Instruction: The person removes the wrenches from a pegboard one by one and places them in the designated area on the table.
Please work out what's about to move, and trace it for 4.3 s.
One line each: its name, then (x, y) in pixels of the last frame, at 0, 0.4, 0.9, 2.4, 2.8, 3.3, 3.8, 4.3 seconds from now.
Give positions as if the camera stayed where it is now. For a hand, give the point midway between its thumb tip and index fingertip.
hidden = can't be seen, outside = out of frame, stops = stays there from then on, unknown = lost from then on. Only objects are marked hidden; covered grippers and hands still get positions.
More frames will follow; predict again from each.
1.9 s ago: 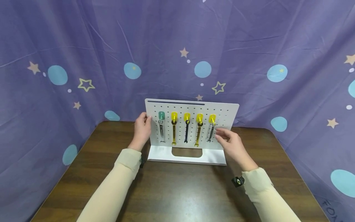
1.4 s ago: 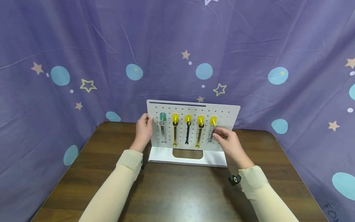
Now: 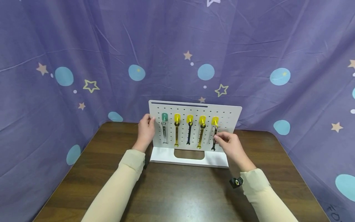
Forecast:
small silver wrench: (215, 138) (215, 141) (215, 142) (217, 140) (219, 142) (222, 144) (226, 148) (228, 152)
right hand: (211, 137) (211, 138) (211, 139) (212, 138) (214, 139) (217, 142) (221, 145) (223, 149)

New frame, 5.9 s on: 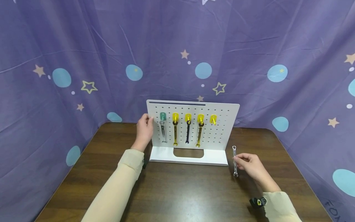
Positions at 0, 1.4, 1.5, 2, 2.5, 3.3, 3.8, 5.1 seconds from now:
small silver wrench: (235, 162) (239, 169) (239, 170) (239, 172) (239, 174) (241, 175) stops
right hand: (230, 158) (234, 167) (234, 167) (234, 169) (235, 172) (237, 173) (238, 173) (232, 161)

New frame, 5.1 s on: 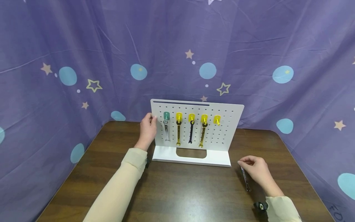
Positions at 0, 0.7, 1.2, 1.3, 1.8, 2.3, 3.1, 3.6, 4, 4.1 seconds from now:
gold wrench: (203, 135) (203, 135) (203, 135) (203, 135) (203, 135) (203, 135) (203, 136) (204, 140) stops
right hand: (235, 162) (223, 154) (214, 151) (211, 150) (204, 143) (201, 139) (197, 136) (199, 138) stops

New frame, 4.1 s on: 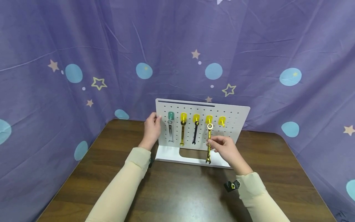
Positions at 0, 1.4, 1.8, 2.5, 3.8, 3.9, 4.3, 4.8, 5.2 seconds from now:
gold wrench: (209, 144) (210, 146) (210, 145) (211, 145) (216, 149) (217, 149) (218, 151) (220, 152) (222, 154)
right hand: (204, 141) (204, 142) (204, 141) (205, 141) (211, 145) (211, 145) (212, 147) (215, 148) (217, 150)

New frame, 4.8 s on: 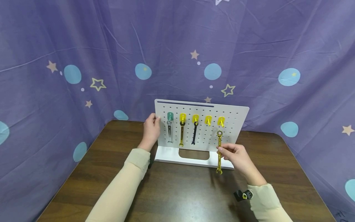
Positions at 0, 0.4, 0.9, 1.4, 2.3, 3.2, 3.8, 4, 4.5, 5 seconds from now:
gold wrench: (220, 152) (222, 154) (226, 157) (229, 159) (235, 164) (240, 167) (244, 169) (246, 170) (249, 172) (252, 175)
right hand: (214, 149) (216, 151) (220, 153) (224, 156) (230, 160) (235, 162) (239, 164) (240, 165) (243, 167) (246, 170)

